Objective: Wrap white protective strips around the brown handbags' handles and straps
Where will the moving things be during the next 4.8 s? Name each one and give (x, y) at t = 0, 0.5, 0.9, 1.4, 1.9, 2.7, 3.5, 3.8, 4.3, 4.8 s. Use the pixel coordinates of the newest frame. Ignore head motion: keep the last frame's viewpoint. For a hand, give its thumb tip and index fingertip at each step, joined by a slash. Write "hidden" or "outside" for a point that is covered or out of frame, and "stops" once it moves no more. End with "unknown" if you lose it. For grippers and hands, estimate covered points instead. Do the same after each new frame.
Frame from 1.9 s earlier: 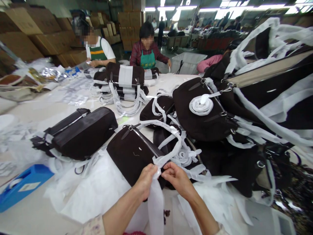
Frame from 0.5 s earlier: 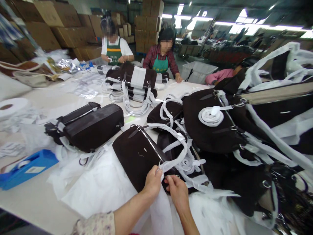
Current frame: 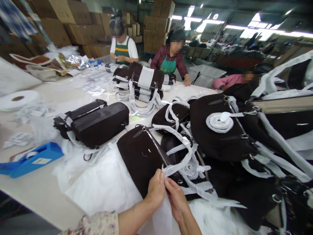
dark brown handbag: (142, 157) (142, 156) (141, 156) (143, 157) (143, 157) (144, 161) stops
wide white protective strip: (164, 206) (164, 203) (163, 204) (163, 206) (154, 210) (162, 213) (162, 214) (160, 212) (160, 206) (155, 203)
left hand: (162, 173)/(164, 180) (157, 179)/(159, 174) (159, 178)/(158, 178) (161, 186)/(166, 188) (163, 187)/(161, 185) (160, 192)/(171, 203) (160, 192)/(171, 208) (160, 188)/(168, 202) (162, 186)/(169, 212) (163, 200)/(163, 211)
right hand: (164, 179)/(161, 178) (165, 179)/(163, 180) (165, 178)/(165, 182) (164, 179)/(163, 186) (165, 177)/(165, 183) (170, 225)/(173, 229) (177, 217)/(169, 205) (171, 219)/(160, 213) (168, 200)/(164, 195) (159, 194)/(159, 190)

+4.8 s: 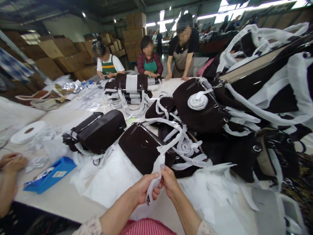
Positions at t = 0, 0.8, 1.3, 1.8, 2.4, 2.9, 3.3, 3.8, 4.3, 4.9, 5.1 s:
left hand: (161, 173)/(162, 181) (160, 177)/(163, 181) (162, 181)/(163, 181) unknown
right hand: (157, 170)/(157, 168) (159, 161)/(157, 161) unknown

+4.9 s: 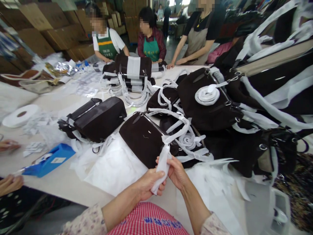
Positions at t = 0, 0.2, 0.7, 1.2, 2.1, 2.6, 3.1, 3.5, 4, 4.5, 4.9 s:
wide white protective strip: (162, 168) (162, 169) (160, 167) (157, 164) (158, 160) (159, 159) (156, 161) (157, 163) stops
left hand: (167, 173)/(164, 175) (169, 174)/(166, 173) (164, 178)/(162, 174) (156, 162)/(160, 169) (161, 163)/(155, 168) (160, 162)/(155, 167) (158, 163)/(156, 167) (158, 167)/(160, 169) (156, 163)/(155, 170) unknown
right hand: (163, 158)/(162, 156) (161, 154)/(162, 153) (161, 159)/(162, 156) (160, 155)/(158, 151) (300, 225)/(293, 230) unknown

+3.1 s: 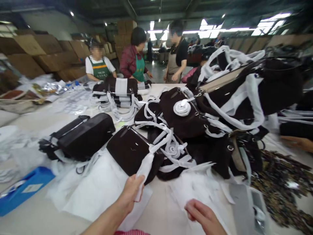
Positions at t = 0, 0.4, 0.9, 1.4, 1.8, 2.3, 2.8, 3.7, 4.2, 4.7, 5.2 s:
wide white protective strip: (143, 173) (145, 175) (143, 176) (145, 178) (144, 176) (148, 176) (145, 181) (147, 180) (146, 179) (148, 182) (145, 183)

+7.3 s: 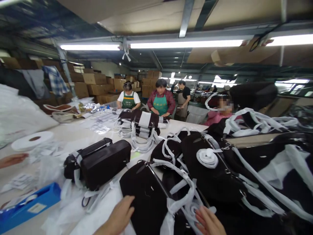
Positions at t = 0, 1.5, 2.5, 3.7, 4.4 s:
dark brown handbag: (146, 198) (143, 207) (141, 206) (146, 207) (155, 204)
left hand: (133, 208)/(136, 198) (161, 188)/(162, 191) outside outside outside
right hand: (197, 199)/(196, 201) (158, 230)/(166, 199) outside outside outside

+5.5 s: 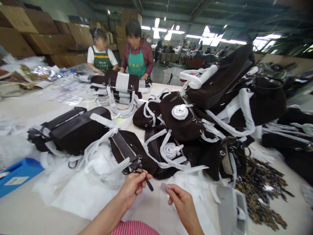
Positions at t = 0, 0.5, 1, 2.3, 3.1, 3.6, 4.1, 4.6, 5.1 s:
dark brown handbag: (131, 153) (130, 153) (129, 152) (124, 153) (121, 155) (119, 154) (116, 157) (114, 168) (120, 165)
narrow white protective strip: (165, 188) (160, 192) (157, 191) (143, 180) (138, 183) (134, 177) (120, 195) (101, 212) (100, 215)
left hand: (147, 173)/(147, 173) (147, 171)/(147, 172) (148, 171)/(148, 171) (143, 173)/(146, 174) (137, 177)/(141, 176) (127, 177)/(133, 181) (125, 190)/(127, 192) (102, 218)/(110, 214) (102, 211)/(106, 213)
right hand: (167, 187)/(165, 189) (159, 192)/(163, 200) (155, 192)/(161, 202) (142, 181)/(147, 169) (134, 179)/(138, 186) (132, 173)/(136, 177) (125, 177)/(130, 185) (121, 188)/(105, 203) (116, 205)/(113, 198)

